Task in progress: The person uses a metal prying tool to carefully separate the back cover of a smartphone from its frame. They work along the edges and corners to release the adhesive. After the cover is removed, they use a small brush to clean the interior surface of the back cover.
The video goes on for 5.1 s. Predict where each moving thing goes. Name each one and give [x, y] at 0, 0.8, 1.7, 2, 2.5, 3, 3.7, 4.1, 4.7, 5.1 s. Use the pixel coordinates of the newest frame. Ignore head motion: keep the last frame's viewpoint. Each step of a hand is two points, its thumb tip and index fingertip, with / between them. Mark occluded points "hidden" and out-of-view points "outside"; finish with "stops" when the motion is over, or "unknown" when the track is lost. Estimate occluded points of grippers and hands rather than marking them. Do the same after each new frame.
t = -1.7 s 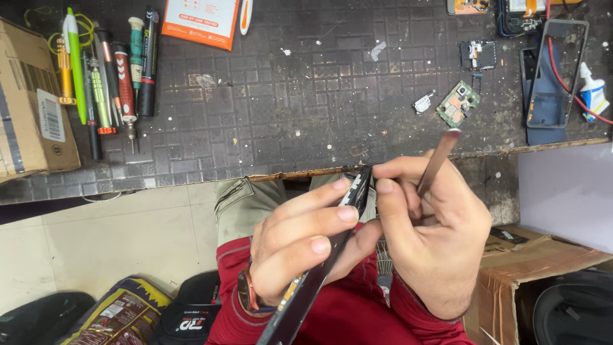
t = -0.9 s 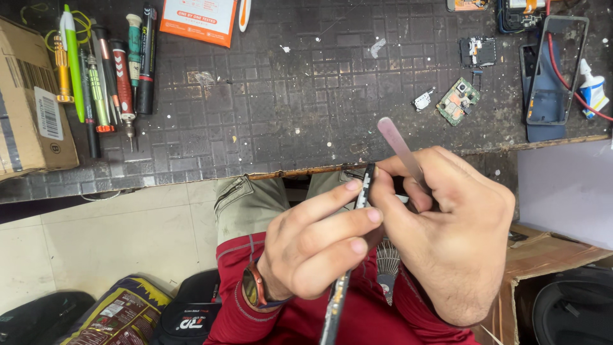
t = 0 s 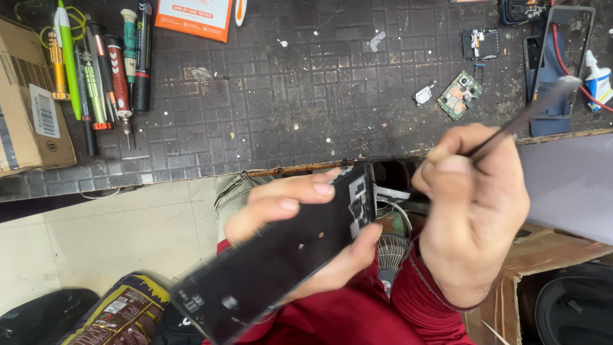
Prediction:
black smartphone frame: [283, 251] [281, 161] [276, 149] [280, 153] [278, 152] [278, 150] [278, 147] stops
metal tweezers (prying tool): [508, 129] [385, 155] [366, 154] [366, 157] [366, 156] [363, 162] [366, 153] [363, 146] [409, 117] [345, 106]
left hand: [383, 228]/[288, 197] [347, 176]/[272, 122] [318, 162]/[228, 121] [313, 164]/[239, 137] [312, 161]/[239, 135] [310, 160]/[240, 135] [305, 152]/[236, 130] [301, 149]/[237, 126] [302, 150]/[239, 126] [304, 150]/[242, 129]
right hand: [449, 154]/[438, 152] [366, 142]/[378, 143] [348, 138]/[361, 145] [351, 141]/[363, 148] [351, 141]/[363, 148] [344, 137]/[354, 149] [347, 130]/[359, 142] [345, 126]/[356, 137] [390, 107]/[383, 102] [327, 114]/[335, 106]

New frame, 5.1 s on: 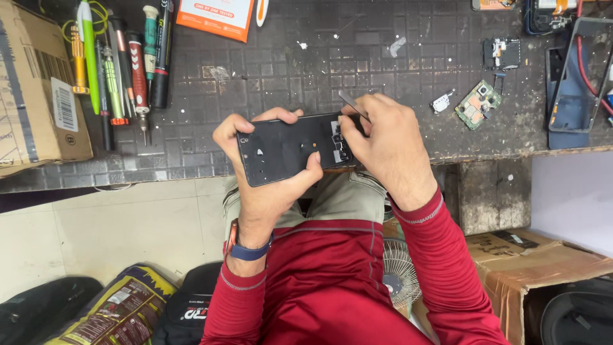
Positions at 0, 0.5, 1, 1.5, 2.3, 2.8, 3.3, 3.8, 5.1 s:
black smartphone frame: [295, 149] [295, 149] [294, 149] [293, 149] [293, 152] [293, 150] [288, 142] [288, 126] [288, 129]
metal tweezers (prying tool): [361, 111] [338, 96] [362, 71] [363, 92] [345, 87] [355, 78] [386, 80] [406, 155] [377, 184]
left hand: [318, 154]/[258, 131] [318, 155]/[257, 128] [317, 154]/[258, 132] [317, 155]/[256, 132] [317, 155]/[256, 133] [316, 155]/[254, 131] [300, 148]/[255, 107] [286, 118]/[276, 89] [287, 120]/[280, 94]
right hand: [342, 119]/[350, 111] [348, 108]/[358, 112] [357, 89]/[366, 92] [357, 109]/[358, 101] [343, 112]/[353, 112] [349, 102]/[358, 103] [383, 90]/[370, 92] [379, 146]/[386, 143] [355, 157]/[366, 160]

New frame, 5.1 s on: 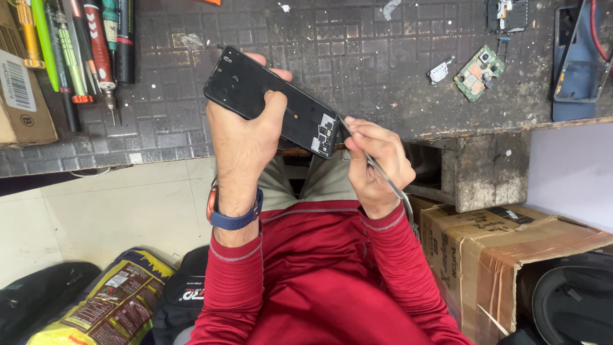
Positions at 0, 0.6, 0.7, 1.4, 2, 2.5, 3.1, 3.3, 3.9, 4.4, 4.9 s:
black smartphone frame: [274, 103] [272, 102] [272, 103] [272, 102] [272, 102] [274, 102] [277, 102] [275, 101] [279, 104] [277, 104] [300, 92]
metal tweezers (prying tool): [371, 161] [388, 148] [388, 148] [381, 149] [383, 145] [391, 137] [378, 150] [382, 145] [362, 104] [345, 90] [411, 100]
left hand: [273, 93]/[264, 64] [272, 92]/[262, 64] [272, 92]/[261, 63] [273, 92]/[264, 62] [272, 92]/[263, 63] [274, 90]/[264, 61] [276, 92]/[269, 66] [274, 92]/[269, 65] [278, 102]/[272, 67] [279, 96]/[272, 64] [306, 77]/[296, 66]
right hand: [348, 133]/[359, 135] [364, 129]/[372, 129] [363, 131]/[372, 131] [354, 124]/[363, 127] [354, 122]/[364, 126] [359, 120]/[367, 125] [351, 121]/[359, 125] [350, 119]/[359, 122] [349, 113]/[355, 103] [343, 111]/[353, 104] [387, 108]/[388, 106]

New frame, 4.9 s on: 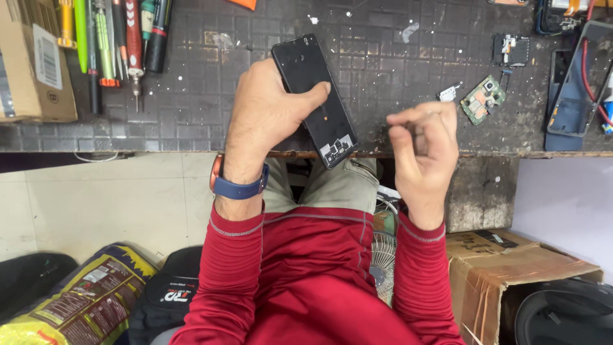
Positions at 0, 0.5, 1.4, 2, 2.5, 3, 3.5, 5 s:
metal tweezers (prying tool): [420, 119] [401, 171] [381, 184] [383, 178] [391, 153] [383, 192] [385, 189] [376, 191]
left hand: [323, 88]/[314, 77] [321, 80]/[294, 34] [323, 79]/[297, 32] [324, 78]/[298, 31] [322, 81]/[294, 33] [322, 82]/[296, 31] stops
right hand: [396, 124]/[397, 122] [374, 154]/[389, 154] [357, 152]/[370, 158] [359, 149]/[371, 153] [363, 128]/[371, 125] [355, 159]/[367, 163] [358, 159]/[372, 165] [357, 156]/[359, 158]

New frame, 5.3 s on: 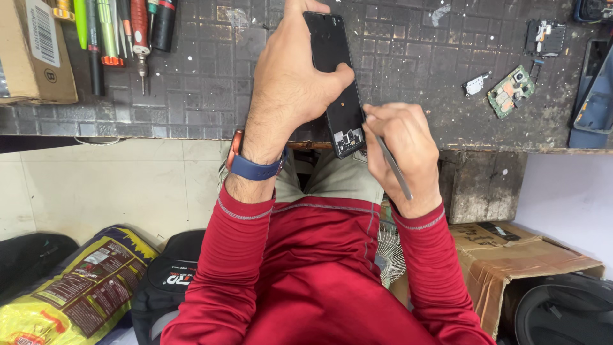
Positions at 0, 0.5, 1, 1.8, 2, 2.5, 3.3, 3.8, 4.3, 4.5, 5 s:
black smartphone frame: [335, 85] [336, 85] [335, 86] [355, 103] [355, 104] [358, 105] [353, 108] [391, 105] [309, 175] [319, 185] [299, 88]
metal tweezers (prying tool): [389, 157] [382, 75] [411, 16] [453, 88] [433, 92] [405, 129] [432, 105] [444, 93] [452, 152] [509, 162] [430, 130]
left hand: [344, 66]/[319, 7] [345, 64]/[316, 8] [343, 66]/[315, 9] [365, 106]/[360, 47] [367, 109]/[365, 50] [366, 110]/[368, 45] [371, 104]/[374, 34] [370, 205]/[343, 40] [350, 226]/[301, 142] [362, 237]/[319, 162] [315, 111]/[302, 55]
right hand: [366, 124]/[374, 123] [356, 59]/[370, 54] [374, 4]/[381, 7] [396, 59]/[411, 45] [393, 48]/[405, 44] [367, 86]/[393, 60] [380, 105]/[384, 111] [418, 107]/[403, 107] [455, 154]/[423, 163] [471, 161]/[452, 152] [412, 110]/[404, 101]

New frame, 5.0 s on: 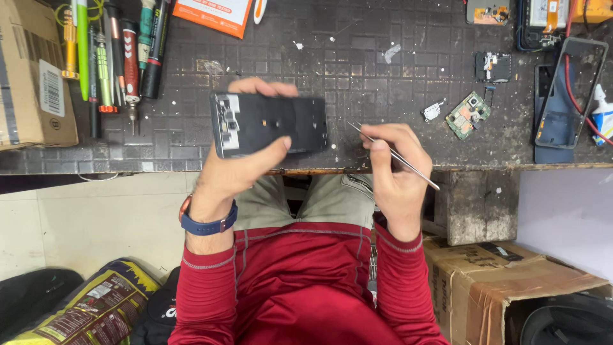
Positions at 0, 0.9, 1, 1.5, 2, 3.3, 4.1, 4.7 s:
black smartphone frame: [271, 125] [282, 133] [278, 135] [291, 134] [288, 126] [295, 126] stops
metal tweezers (prying tool): [395, 155] [406, 128] [407, 128] [399, 148] [392, 158] [385, 160] [371, 162] [372, 163]
left hand: [286, 144]/[269, 97] [299, 162]/[220, 90] [294, 160]/[206, 96] [284, 156]/[243, 102] [330, 156]/[319, 85] [340, 148]/[331, 89] [340, 148]/[329, 88] [338, 152]/[334, 93]
right hand: [376, 139]/[369, 131] [381, 120]/[389, 111] [382, 120]/[390, 110] [379, 133]/[385, 127] [371, 138]/[381, 136] [366, 139]/[380, 142] [358, 138]/[365, 141] [358, 135]/[364, 139]

